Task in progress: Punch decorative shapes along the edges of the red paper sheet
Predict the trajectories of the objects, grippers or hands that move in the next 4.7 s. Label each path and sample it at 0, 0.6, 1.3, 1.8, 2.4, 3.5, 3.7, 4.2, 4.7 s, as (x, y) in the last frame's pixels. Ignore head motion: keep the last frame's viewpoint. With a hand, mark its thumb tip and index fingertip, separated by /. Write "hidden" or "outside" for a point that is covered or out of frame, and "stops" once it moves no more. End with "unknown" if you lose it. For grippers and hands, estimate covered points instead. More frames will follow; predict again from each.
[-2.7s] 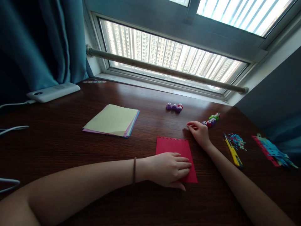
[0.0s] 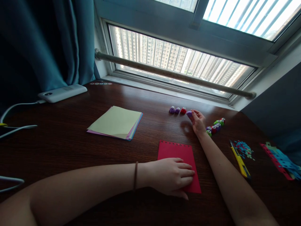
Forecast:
red paper sheet: (179, 164) (179, 164) (178, 166) (176, 164) (175, 157) (175, 149) stops
purple craft punch: (190, 115) (193, 115) (194, 115) (195, 116) (206, 136) (200, 141) stops
right hand: (193, 112)/(193, 111) (192, 113)/(194, 111) (192, 114)/(195, 111) (192, 114)/(196, 111) (207, 139)/(206, 132) (198, 145)/(199, 138) stops

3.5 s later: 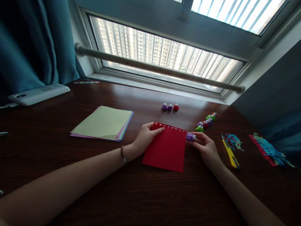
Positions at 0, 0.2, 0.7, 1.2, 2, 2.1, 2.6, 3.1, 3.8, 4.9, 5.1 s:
red paper sheet: (166, 148) (166, 148) (167, 149) (166, 148) (167, 148) (166, 147) (168, 149) (168, 150) (168, 154) (168, 157) (168, 158)
purple craft punch: (191, 137) (191, 137) (192, 137) (191, 138) (189, 139) (189, 139) (189, 140) (189, 138) (186, 139) (184, 142) (184, 142)
left hand: (166, 129)/(163, 128) (167, 129)/(163, 129) (166, 129)/(163, 130) (165, 129)/(163, 130) (165, 129)/(163, 129) (165, 129)/(162, 130) (167, 131)/(164, 132) (166, 132)/(164, 132) (165, 134)/(163, 136) (175, 164)/(182, 152) (175, 168)/(181, 152)

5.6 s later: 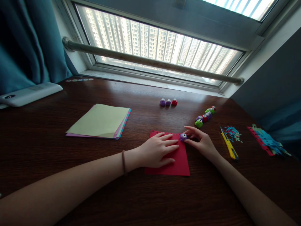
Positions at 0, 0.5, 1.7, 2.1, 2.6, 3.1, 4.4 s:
left hand: (175, 162)/(180, 150) (176, 164)/(182, 150) (176, 172)/(186, 156) (175, 170)/(186, 156) stops

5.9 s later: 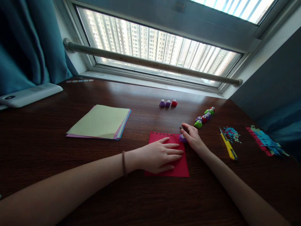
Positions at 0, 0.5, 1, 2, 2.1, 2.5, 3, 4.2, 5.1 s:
purple craft punch: (182, 138) (182, 136) hidden hidden hidden hidden hidden (195, 121) (196, 126)
left hand: (175, 168)/(185, 159) (180, 172)/(190, 156) (203, 166)/(196, 132) (200, 173)/(194, 133) (200, 174)/(194, 133) unknown
right hand: (182, 130)/(181, 126) (182, 130)/(183, 124) (183, 133)/(183, 123) (185, 133)/(184, 125) (185, 133)/(184, 125) (185, 134)/(184, 126) (185, 132)/(183, 126) (197, 125)/(197, 122) (194, 128)/(199, 126)

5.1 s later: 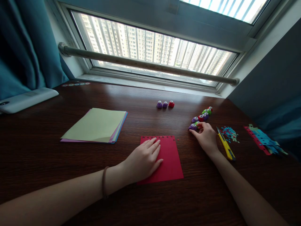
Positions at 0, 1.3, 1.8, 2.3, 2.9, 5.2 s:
right hand: (191, 129)/(196, 127) (183, 133)/(183, 134) (232, 114)/(235, 113) (253, 117)/(257, 116) (253, 118)/(257, 117) unknown

